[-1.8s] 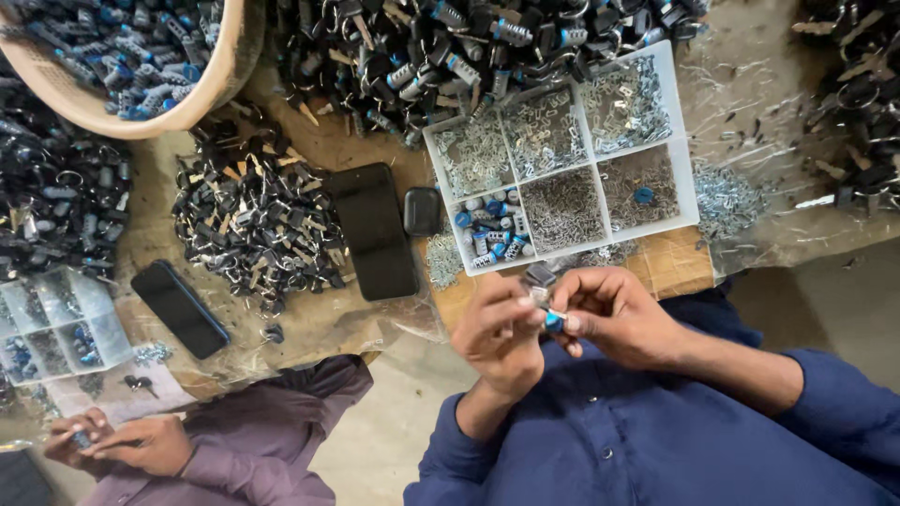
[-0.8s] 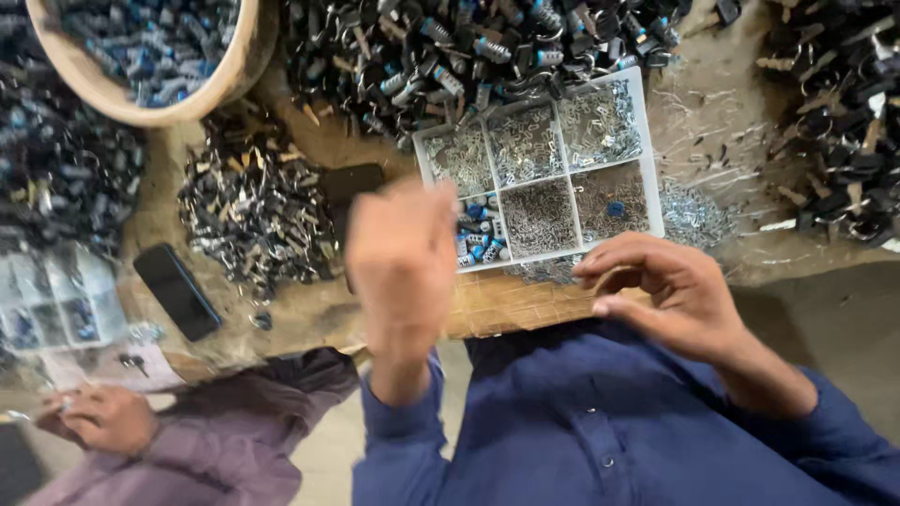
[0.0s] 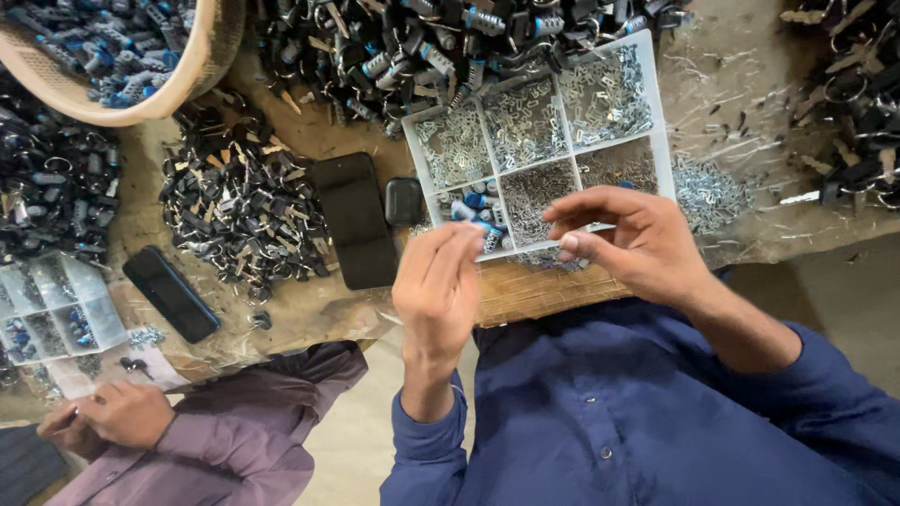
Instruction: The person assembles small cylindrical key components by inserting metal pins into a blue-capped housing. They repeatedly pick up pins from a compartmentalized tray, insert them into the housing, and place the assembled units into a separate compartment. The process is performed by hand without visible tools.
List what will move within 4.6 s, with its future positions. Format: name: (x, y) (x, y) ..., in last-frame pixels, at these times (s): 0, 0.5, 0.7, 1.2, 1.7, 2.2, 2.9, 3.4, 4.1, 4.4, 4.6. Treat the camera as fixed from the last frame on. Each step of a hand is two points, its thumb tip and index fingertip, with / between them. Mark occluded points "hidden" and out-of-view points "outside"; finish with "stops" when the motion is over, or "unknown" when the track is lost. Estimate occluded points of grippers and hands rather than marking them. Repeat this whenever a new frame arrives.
blue-capped lock cylinder: (471, 222) (593, 185) (596, 197) (572, 196) (568, 204) (565, 210) (561, 214) (584, 185) (572, 204) stops
left hand: (483, 244)/(481, 231) (554, 208)/(542, 206) (543, 215)/(538, 209) (540, 205)/(531, 191) (553, 211)/(546, 202) (549, 214)/(538, 205) (550, 218)/(531, 216) (544, 203)/(538, 194) (552, 214)/(548, 200) (552, 223)/(546, 211) (540, 215)/(534, 207)
right hand: (569, 244)/(553, 216) (621, 185)/(599, 175) (615, 185)/(602, 172) (582, 197)/(576, 174) (573, 220)/(576, 187) (569, 219)/(571, 195) (566, 225)/(567, 200) (582, 206)/(585, 165) (577, 219)/(578, 185) stops

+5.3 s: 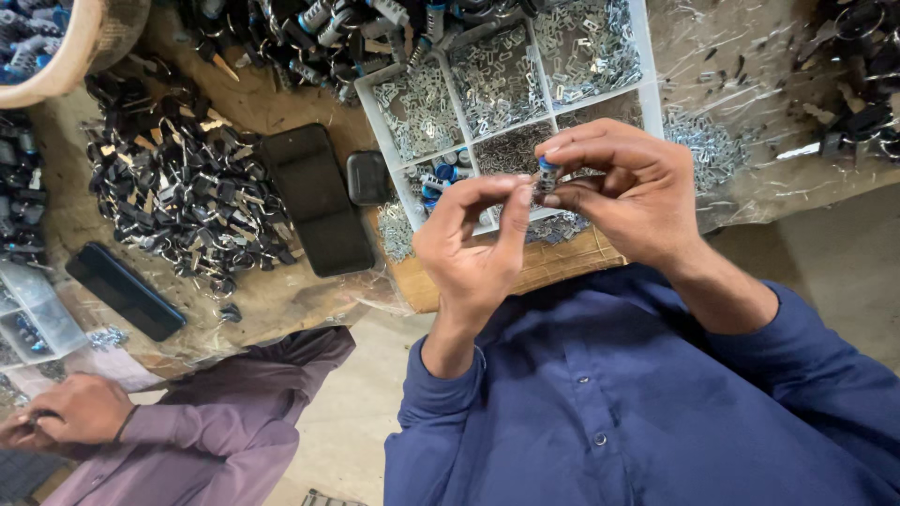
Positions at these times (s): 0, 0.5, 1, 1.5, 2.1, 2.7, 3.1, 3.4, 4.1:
blue-capped lock cylinder: (546, 174) (542, 187) (545, 182) (543, 186) (545, 188) (542, 189) (555, 153) stops
left hand: (526, 191)/(512, 182) (525, 200)/(510, 195) (522, 196)/(506, 189) (531, 200)/(514, 204) (525, 198)/(502, 199) (533, 193)/(509, 192) (533, 171)/(525, 161) (530, 175)/(517, 161) (527, 171)/(515, 159)
right hand: (552, 190)/(553, 160) (553, 196)/(545, 171) (554, 192)/(549, 164) (556, 196)/(547, 167) (555, 196)/(553, 171) (547, 199)/(551, 178) (558, 179)/(561, 135) stops

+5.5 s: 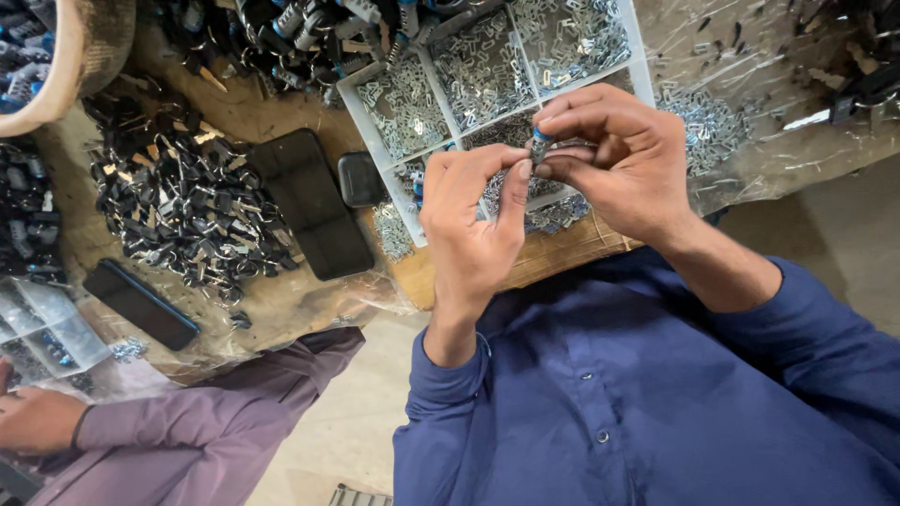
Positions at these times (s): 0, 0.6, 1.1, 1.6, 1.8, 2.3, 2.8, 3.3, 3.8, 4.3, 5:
blue-capped lock cylinder: (540, 145) (611, 166) (736, 251) (718, 219) (713, 226) (652, 282) (895, 234) (789, 251) (717, 303) (674, 310) (655, 311)
black-headed keys on a ring: hidden hidden hidden hidden (656, 285) (534, 349) (825, 171) (769, 199) stops
left hand: (524, 170)/(515, 161) (518, 163)/(514, 139) outside outside (618, 327)/(637, 310) (547, 365)/(549, 360) (780, 218)/(801, 194) (624, 278)/(627, 254) (603, 270)/(602, 241) (581, 289)/(573, 258) (591, 292)/(596, 280)
right hand: (545, 162)/(549, 130) (617, 202)/(621, 146) (727, 264)/(750, 228) (713, 242)/(736, 206) (710, 248)/(732, 210) (661, 298)/(668, 268) (876, 253)/outside (776, 281)/(818, 232) (708, 318)/(723, 285) (670, 325)/(682, 297) (653, 325)/(659, 298)

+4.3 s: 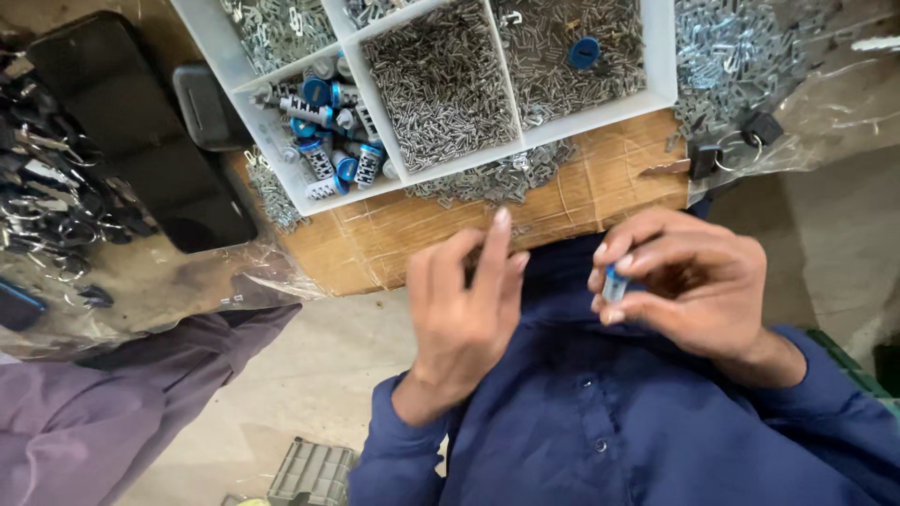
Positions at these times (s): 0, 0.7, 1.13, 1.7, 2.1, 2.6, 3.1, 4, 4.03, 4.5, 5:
blue-capped lock cylinder: (615, 284) (594, 285) (587, 281) (585, 280) (580, 283) (638, 292) (688, 277) (569, 286) (560, 285) (514, 292) (508, 344)
left hand: (511, 261)/(499, 225) (523, 262)/(527, 251) (522, 263)/(522, 262) (560, 284)/(549, 284) (567, 283)/(564, 278) (626, 281)/(637, 253) (628, 234)/(635, 183) (552, 291)/(560, 283) (544, 294)/(554, 284) (469, 304)/(456, 310) (487, 349)/(476, 327)
right hand: (609, 301)/(624, 269) (591, 301)/(598, 271) (590, 299)/(590, 258) (587, 303)/(583, 259) (582, 306)/(579, 263) (640, 311)/(643, 269) (681, 294)/(693, 251) (574, 298)/(568, 269) (567, 296)/(560, 266) (525, 310)/(509, 277) (522, 353)/(501, 339)

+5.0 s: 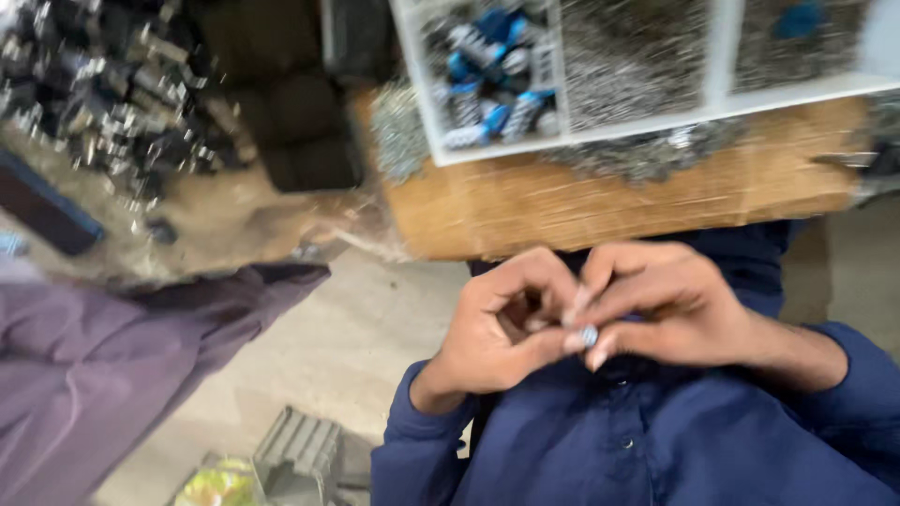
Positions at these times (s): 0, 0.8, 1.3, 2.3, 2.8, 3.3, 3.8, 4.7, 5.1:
blue-capped lock cylinder: (586, 335) (608, 296) (620, 277) (658, 273) (692, 334) (793, 311) (728, 289) (612, 289) (590, 295)
left hand: (576, 333)/(572, 306) (495, 241)/(472, 205) (590, 282)/(584, 281) (494, 242)/(484, 249) (697, 326)/(704, 282) (764, 232)/(802, 162) (625, 240)/(645, 230) (581, 296)/(598, 288) (559, 307)/(575, 299)
right hand: (598, 347)/(584, 327) (615, 314)/(606, 279) (630, 292)/(619, 254) (658, 296)/(665, 252) (699, 359)/(707, 320) (785, 329)/(810, 290) (726, 316)/(746, 265) (618, 310)/(616, 269) (596, 317)/(589, 276)

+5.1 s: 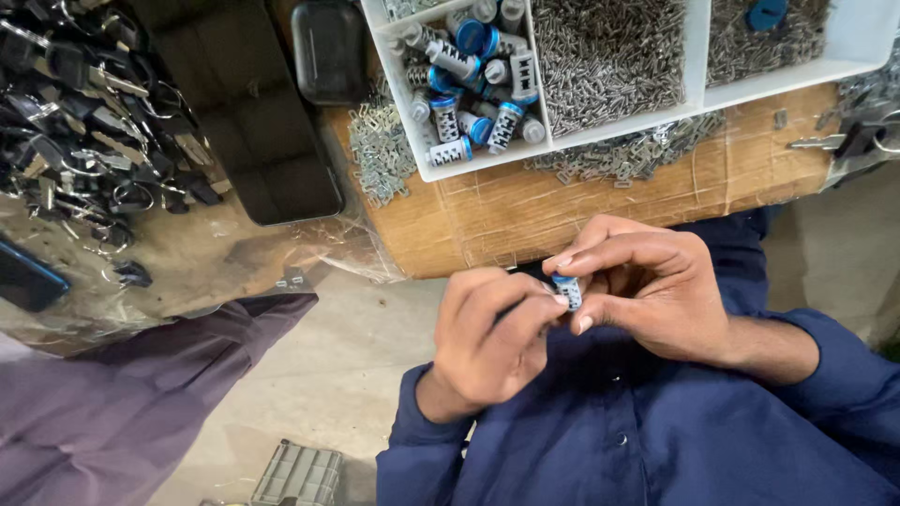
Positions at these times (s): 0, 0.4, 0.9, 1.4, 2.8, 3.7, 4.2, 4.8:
blue-capped lock cylinder: (568, 291) (563, 294) (583, 300) (600, 290) (783, 331) (570, 264) hidden hidden
black-headed keys on a ring: (869, 141) (869, 141) (869, 141) (869, 141) (869, 141) (495, 268) hidden hidden
left hand: (538, 306)/(552, 298) (543, 315)/(563, 306) (459, 220)/(399, 177) (472, 253)/(398, 205) (741, 326)/(763, 296) (570, 272)/(540, 260) (458, 89)/(417, 48) (618, 125)/(612, 113)
right hand: (576, 313)/(565, 272) (575, 313)/(559, 274) (592, 320)/(576, 279) (607, 313)/(597, 274) (789, 359)/(778, 307) (603, 264)/(601, 241) (680, 245)/(688, 190) (688, 54)/(657, 24)

